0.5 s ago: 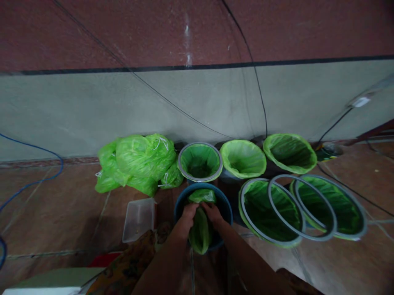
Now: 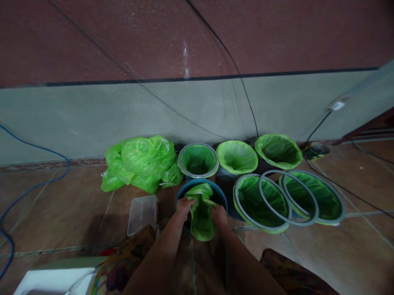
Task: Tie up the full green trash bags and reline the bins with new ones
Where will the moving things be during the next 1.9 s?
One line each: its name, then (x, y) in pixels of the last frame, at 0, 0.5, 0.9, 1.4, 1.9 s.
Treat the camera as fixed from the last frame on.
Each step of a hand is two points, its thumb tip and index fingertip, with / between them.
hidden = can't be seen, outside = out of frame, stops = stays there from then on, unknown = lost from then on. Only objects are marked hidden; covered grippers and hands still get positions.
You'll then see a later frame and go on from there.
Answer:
green trash bag: (201, 213) (200, 210) (202, 210) (204, 208) (202, 204)
right hand: (213, 207)/(210, 209) (234, 227)/(240, 215) (215, 197)/(213, 194) (217, 187)/(218, 194) (215, 180)/(215, 184)

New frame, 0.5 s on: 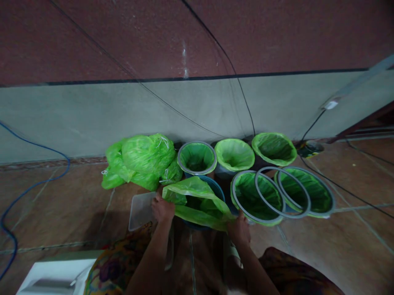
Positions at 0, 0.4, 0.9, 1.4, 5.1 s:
left hand: (172, 199)/(159, 195) (179, 187)/(180, 182) (180, 183)/(182, 187) (181, 180)/(183, 183) (209, 195)/(202, 192)
right hand: (230, 221)/(237, 209) (212, 192)/(210, 190) (215, 183)/(215, 190) (212, 177)/(212, 181) (224, 187)/(223, 182)

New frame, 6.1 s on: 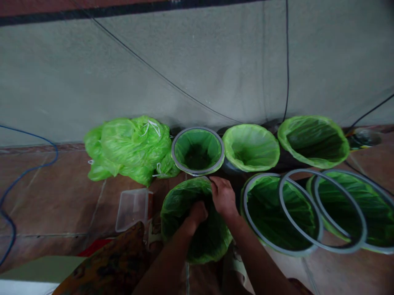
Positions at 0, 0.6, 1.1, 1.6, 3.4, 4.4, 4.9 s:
green trash bag: (196, 220) (194, 219) (192, 223) (194, 222) (188, 214) (201, 226) (200, 228)
blue plastic bin: (196, 222) (195, 222) (193, 225) (194, 224) (189, 216) (202, 228) (201, 230)
left hand: (207, 208)/(208, 207) (197, 197)/(188, 191) unknown
right hand: (213, 185)/(210, 180) (219, 212)/(228, 207) (209, 188)/(207, 182) (206, 183)/(205, 180) (214, 195)/(214, 187) (228, 215)/(233, 212) (209, 181)/(207, 179)

